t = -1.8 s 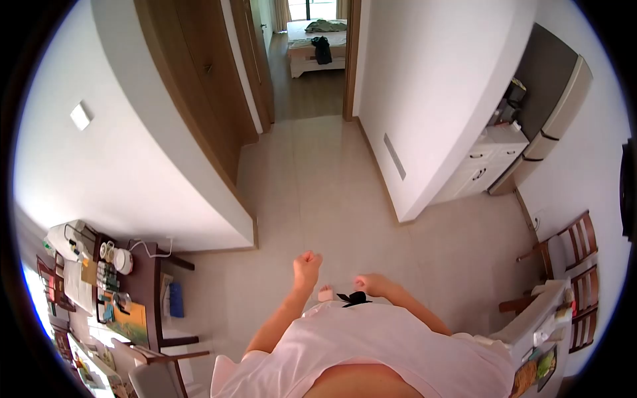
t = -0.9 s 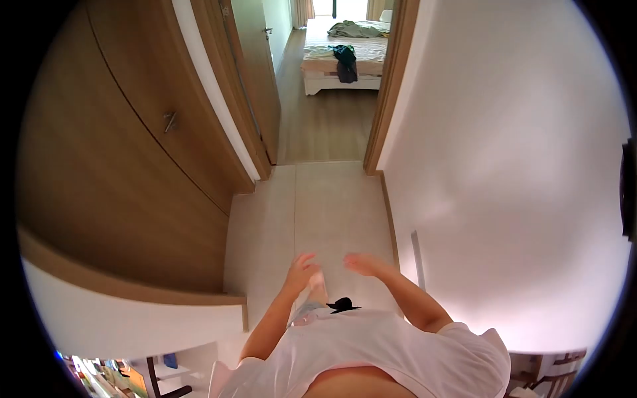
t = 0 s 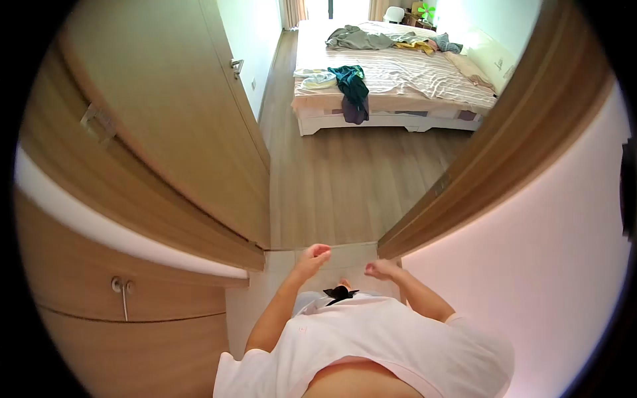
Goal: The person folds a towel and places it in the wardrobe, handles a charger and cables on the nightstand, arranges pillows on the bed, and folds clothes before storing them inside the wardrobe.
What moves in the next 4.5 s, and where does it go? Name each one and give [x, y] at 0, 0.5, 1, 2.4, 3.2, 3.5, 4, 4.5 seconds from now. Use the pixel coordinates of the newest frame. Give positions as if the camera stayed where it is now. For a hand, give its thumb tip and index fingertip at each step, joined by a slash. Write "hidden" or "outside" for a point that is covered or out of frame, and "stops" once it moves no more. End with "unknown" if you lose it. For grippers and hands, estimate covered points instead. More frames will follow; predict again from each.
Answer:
blue and yellow striped towel: [317, 79] [317, 79] [317, 79] [339, 42] [443, 65] [473, 75] [502, 83] [525, 110]
left hand: [329, 253]/[330, 250] [312, 131]/[313, 133] [326, 90]/[322, 92] [343, 41]/[343, 44] [449, 70]/[447, 80] [478, 79]/[477, 87] [508, 86]/[510, 94] [528, 112]/[530, 118]
right hand: [364, 274]/[367, 271] [337, 154]/[341, 151] [357, 114]/[359, 116] [372, 77]/[374, 81] [452, 68]/[454, 71] [481, 85]/[481, 87] [510, 96]/[514, 100] [537, 126]/[538, 129]

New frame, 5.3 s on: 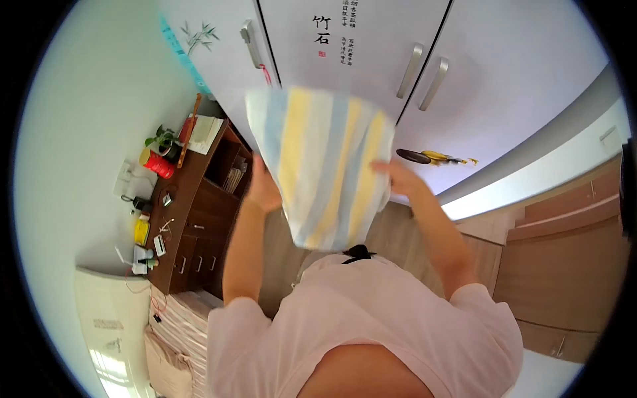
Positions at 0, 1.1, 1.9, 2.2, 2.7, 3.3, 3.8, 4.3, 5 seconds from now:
blue and yellow striped towel: [322, 164] [356, 175] [459, 147] [493, 114] [523, 98] outside outside outside hidden
lilac wardrobe door with bird decal: [488, 99] [569, 185] [616, 178] [616, 178] [616, 178] [616, 178] [616, 178] [616, 178] [548, 171]
lilac wardrobe door with calligraphy: [343, 45] [343, 45] [343, 45] [343, 45] [352, 19] [320, 17] [326, 19] [348, 19] [345, 32]
left hand: [256, 149]/[293, 146] [353, 172]/[369, 153] [462, 86]/[464, 76] [468, 159]/[475, 144] [425, 65]/[417, 62] [361, 108]/[359, 123] [370, 105]/[366, 119] [417, 76]/[408, 75] [397, 113]/[380, 92]
right hand: [373, 163]/[364, 154] [524, 252]/[521, 238] [432, 172]/[424, 165] [497, 130]/[479, 117] [522, 119]/[526, 109] outside outside [545, 150]/[549, 139] [513, 211]/[499, 203]

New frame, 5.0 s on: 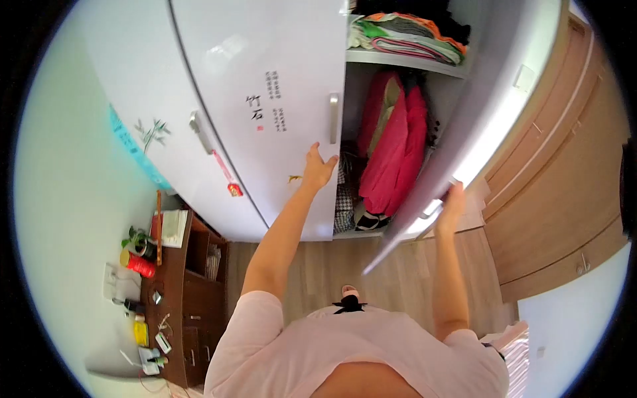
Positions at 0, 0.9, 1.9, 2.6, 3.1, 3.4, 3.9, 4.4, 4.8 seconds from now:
lilac wardrobe door with bird decal: [468, 139] [383, 136] hidden hidden hidden hidden hidden hidden hidden
lilac wardrobe door with calligraphy: [274, 104] [280, 134] [280, 134] hidden hidden hidden hidden hidden hidden
red charging cable: [177, 395] [177, 395] [177, 395] [177, 395] [177, 395] [177, 395] outside outside outside
left hand: [335, 157]/[316, 144] [241, 307]/[236, 306] outside outside outside outside outside outside/[161, 397] outside/[149, 396]
right hand: [455, 185]/[443, 187] [249, 257]/[244, 252] [200, 367]/[202, 364] [183, 385]/[185, 382] [188, 393]/[189, 390] [170, 393]/[171, 390] [151, 368]/[147, 366] [151, 359]/[146, 357] [142, 371]/[143, 369]

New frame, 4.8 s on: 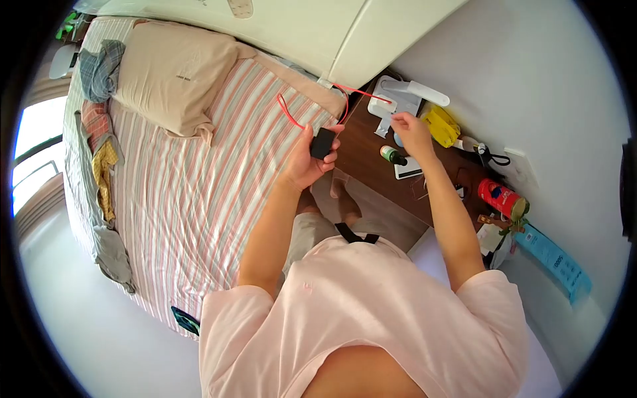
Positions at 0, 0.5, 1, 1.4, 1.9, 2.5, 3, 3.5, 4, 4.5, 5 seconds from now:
small black device: [322, 143] [322, 146] [316, 168] [314, 177] [315, 174] [316, 175] [312, 162] [365, 128] [364, 129] [362, 129] [372, 125]
red charging cable: [311, 107] [283, 101] [350, 115] [331, 124] [335, 126] [338, 127] [324, 120] [337, 105] [341, 107] [339, 107] [337, 112]
left hand: [307, 124]/[340, 128] [329, 157]/[325, 132] [331, 192]/[301, 144] [334, 199]/[302, 157] [333, 197]/[305, 156] [331, 193]/[313, 154] [330, 176]/[309, 142] [377, 141]/[363, 115] [375, 142]/[363, 117] [373, 144]/[363, 117] [377, 140]/[373, 116]
right hand: [393, 125]/[395, 119] [335, 160]/[331, 137] [336, 153]/[319, 144] [334, 155]/[311, 153] [336, 152]/[315, 152] [338, 157]/[322, 159] [393, 119]/[401, 102] [383, 110]/[390, 100] [392, 121]/[401, 102] [385, 110]/[392, 98] [382, 109]/[390, 100]

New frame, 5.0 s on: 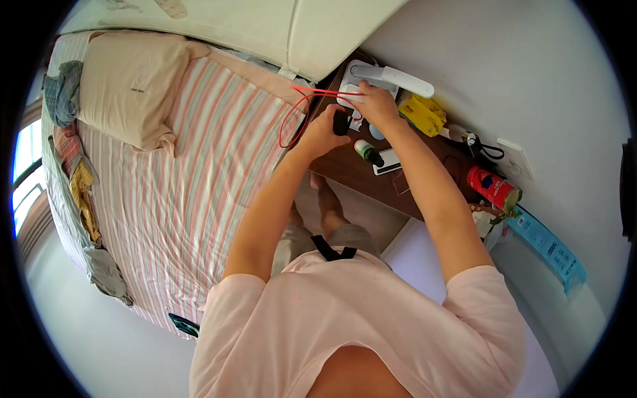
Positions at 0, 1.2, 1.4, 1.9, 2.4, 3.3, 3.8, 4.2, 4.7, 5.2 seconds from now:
small black device: [340, 122] [339, 124] [315, 130] [268, 177] [292, 255] [382, 280] [442, 293] [451, 283] [460, 267] [471, 274]
white charger plug: [349, 96] [354, 94] [354, 100] [342, 207] [350, 363] [500, 275] [524, 198] [522, 189] [525, 182] [523, 179]
red charging cable: [300, 109] [311, 98] [312, 103] [302, 176] [325, 274] [434, 267] [478, 223] [479, 213] [483, 207] [485, 203]
left hand: [347, 139]/[341, 111] [341, 139]/[341, 109] [325, 148]/[317, 119] [282, 187]/[280, 156] [327, 276]/[322, 224] [397, 290]/[406, 261] [446, 300]/[453, 278] [452, 292]/[461, 267] [460, 280]/[467, 252] [467, 289]/[480, 257]
right hand: [352, 101]/[362, 89] [358, 98]/[363, 81] [357, 111]/[364, 93] [347, 187]/[356, 162] [350, 296]/[376, 299] [497, 268]/[496, 248] [523, 198]/[518, 185] [522, 190]/[517, 178] [529, 181]/[521, 172] [530, 183]/[518, 173]

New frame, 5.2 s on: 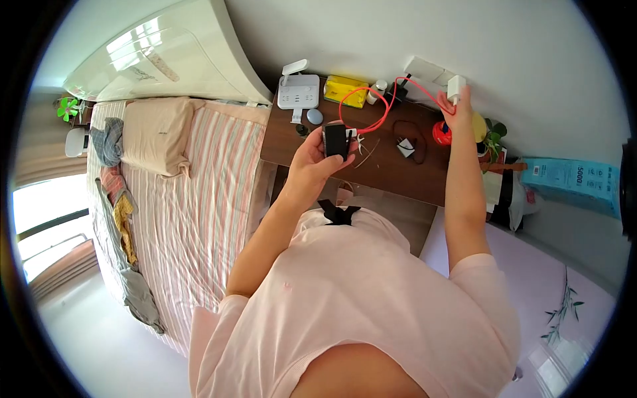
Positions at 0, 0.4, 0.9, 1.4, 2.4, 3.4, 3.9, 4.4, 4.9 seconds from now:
small black device: [335, 141] [325, 151] [321, 167] [324, 176] [333, 176] [350, 169] [338, 163] [313, 168] [301, 175]
red charging cable: [378, 106] [363, 112] [359, 129] [358, 137] [359, 139] [362, 135] [369, 127] [361, 124] [353, 127]
left hand: [341, 159]/[340, 124] [329, 170]/[330, 132] [320, 187]/[326, 146] [311, 185]/[329, 155] [319, 178]/[331, 157] [321, 168]/[339, 151] [339, 161]/[343, 145] [300, 160]/[314, 148] [291, 169]/[301, 155]
right hand: [468, 88]/[454, 90] [441, 128]/[440, 121] [365, 160]/[360, 153] [359, 179]/[354, 172] [352, 185]/[350, 176] [362, 177]/[352, 160] [338, 183]/[348, 157] [465, 83]/[475, 88] [451, 83]/[459, 89]

